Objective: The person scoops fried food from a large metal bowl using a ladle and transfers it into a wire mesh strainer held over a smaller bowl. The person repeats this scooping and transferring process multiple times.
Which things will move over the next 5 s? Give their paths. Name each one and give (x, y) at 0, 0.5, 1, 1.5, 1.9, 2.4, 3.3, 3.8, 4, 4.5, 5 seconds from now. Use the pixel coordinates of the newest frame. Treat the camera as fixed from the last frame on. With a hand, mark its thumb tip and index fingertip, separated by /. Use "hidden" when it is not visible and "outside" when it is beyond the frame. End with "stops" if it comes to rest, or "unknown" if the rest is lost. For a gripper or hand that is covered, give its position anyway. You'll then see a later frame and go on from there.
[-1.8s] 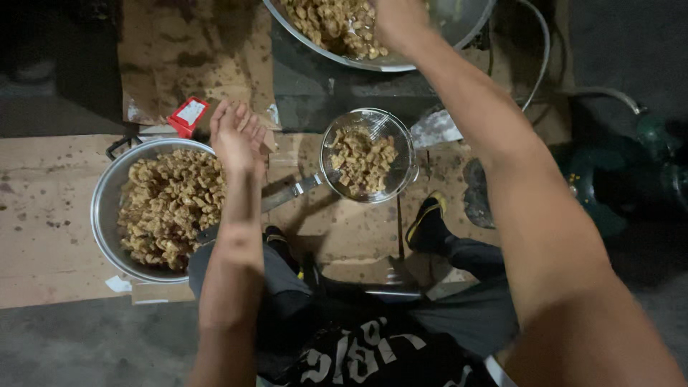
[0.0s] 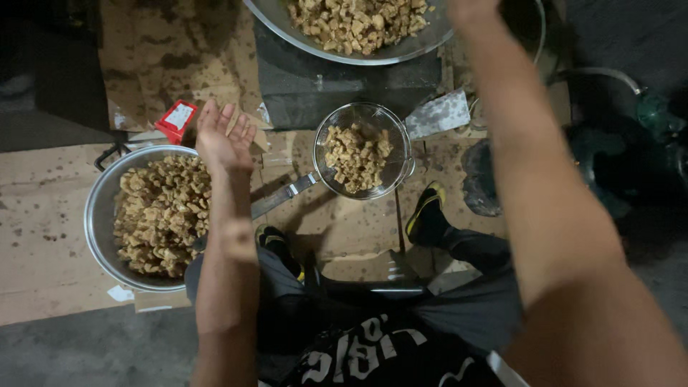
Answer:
long-handled steel ladle: hidden (389, 24) (359, 26) (399, 41) (451, 128) (409, 156) (401, 155) (442, 120) (458, 66) (417, 40) (379, 16)
left hand: (209, 108)/(211, 101) (195, 115)/(199, 106) (203, 115)/(207, 106) (206, 116)/(212, 105) (213, 114)/(219, 107) (218, 123)/(220, 113) (228, 116)/(232, 109) (234, 127)/(236, 119) (230, 123)/(235, 117) (211, 121)/(215, 113) (204, 123)/(206, 111)
right hand: (429, 14)/(431, 2) (376, 42)/(382, 44) (358, 18)/(370, 27) (408, 35)/(404, 44) (489, 180)/(461, 164) (417, 230)/(423, 208) (420, 239)/(426, 211) (489, 217)/(461, 209) (484, 99)/(476, 112) (412, 16)/(420, 15) (381, 62)/(381, 59)

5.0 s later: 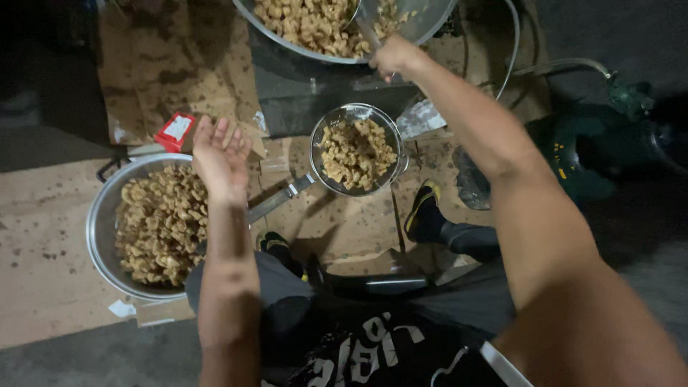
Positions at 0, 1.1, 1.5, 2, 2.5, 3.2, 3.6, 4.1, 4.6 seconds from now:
long-handled steel ladle: (363, 22) (435, 111) (403, 152) (403, 141) (386, 137) (392, 139) (404, 141) (452, 64) hidden
left hand: (205, 124)/(206, 115) (215, 122)/(216, 114) (225, 123)/(224, 115) (225, 124)/(225, 117) (228, 126)/(227, 118) (229, 128)/(229, 119) (240, 126)/(240, 120) (235, 122)/(239, 116) (226, 122)/(227, 118)
right hand: (368, 63)/(368, 61) (464, 145)/(446, 142) (438, 223)/(439, 222) (438, 213)/(440, 198) (421, 215)/(421, 185) (427, 224)/(431, 195) (433, 223)/(432, 202) (465, 76)/(463, 91) (415, 70)/(419, 72)

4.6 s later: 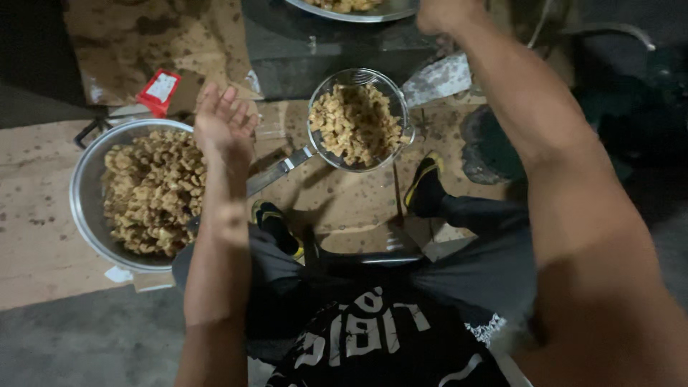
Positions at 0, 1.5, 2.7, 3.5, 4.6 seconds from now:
long-handled steel ladle: hidden (461, 86) (408, 94) (385, 124) (423, 116)
left hand: (212, 92)/(214, 85) (217, 86)/(217, 77) (223, 95)/(224, 85) (235, 94)/(239, 87) (219, 95)/(223, 85)
right hand: (430, 34)/(434, 37) (493, 137)/(484, 136) (445, 180)/(445, 151) (412, 216)/(419, 182) (427, 210)/(440, 185)

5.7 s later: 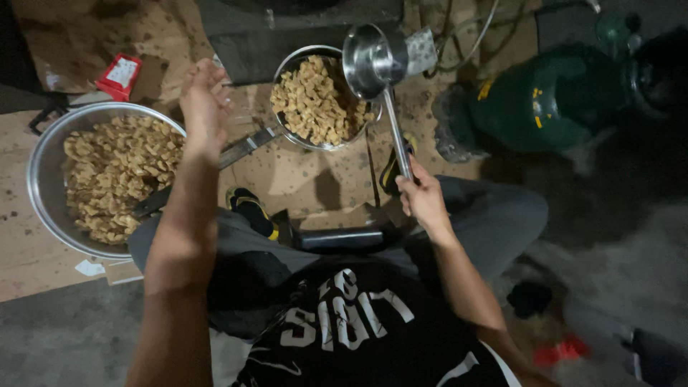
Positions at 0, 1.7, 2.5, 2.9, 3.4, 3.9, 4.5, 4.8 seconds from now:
long-handled steel ladle: (383, 80) hidden hidden outside stops
left hand: (204, 66)/(209, 62) (219, 52)/(217, 43) (229, 91)/(216, 78) (242, 168)/(233, 159) (228, 190)/(221, 178) (238, 188)/(229, 181) (244, 189)/(234, 180) (236, 189)/(229, 182)
right hand: (399, 180)/(409, 152) outside (283, 102)/(282, 119) (246, 114)/(236, 129) (229, 134)/(225, 142) (238, 137)/(233, 145) (245, 140)/(240, 149) (243, 139)/(237, 149)

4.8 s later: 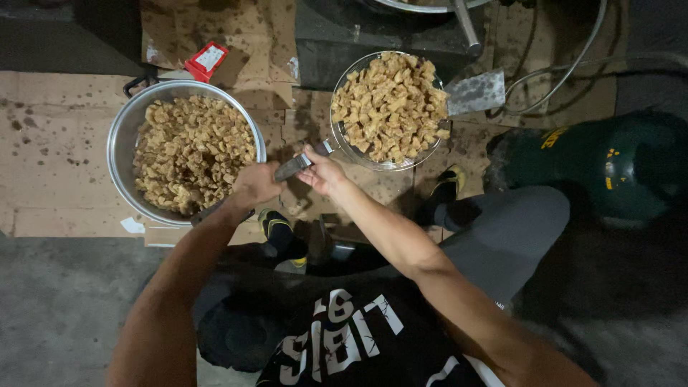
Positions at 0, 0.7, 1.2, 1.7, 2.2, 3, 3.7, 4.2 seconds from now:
wire mesh strainer with long handle: (382, 113) (376, 120) (375, 118) (371, 112) (368, 115) (259, 99) (181, 142) (185, 126)
batch of golden fried food pieces: (389, 106) (383, 114) (383, 111) (376, 105) (372, 108) (261, 86) (157, 144) hidden
left hand: (282, 184)/(277, 177) (291, 193)/(285, 181) (288, 192)/(281, 182) (285, 192)/(277, 182) (274, 190)/(266, 181) (183, 210)/(171, 204) (196, 264)/(191, 267) (183, 251)/(179, 258)
right hand: (302, 140)/(294, 148) (302, 145)/(297, 153) (299, 145)/(294, 156) (293, 144)/(292, 153) (286, 145)/(281, 155) (171, 165)/(171, 169) (163, 227)/(191, 227) (168, 194)/(187, 199)

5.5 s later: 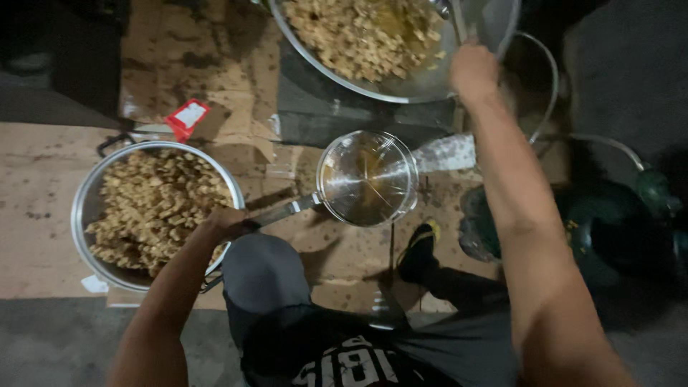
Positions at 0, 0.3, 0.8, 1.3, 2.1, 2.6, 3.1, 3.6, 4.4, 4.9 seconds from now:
long-handled steel ladle: (454, 15) (383, 6) (400, 28) (450, 26) (349, 43) (436, 126) (438, 203) (417, 193) (457, 118) hidden
left hand: (256, 230)/(243, 226) (241, 237)/(233, 231) (228, 230)/(225, 222) (246, 231)/(236, 225) (238, 141)/(233, 147) (245, 107)/(264, 98) (257, 125)/(276, 115) (261, 122)/(283, 116) (257, 127)/(279, 120) (231, 121)/(257, 113)
right hand: (461, 56)/(465, 53) (390, 44)/(389, 1) (475, 84)/(463, 46) (451, 60)/(458, 42) (357, 75)/(365, 87) (424, 123)/(415, 122) (449, 265)/(453, 266) (422, 268)/(433, 238) (466, 186)/(459, 179) unknown

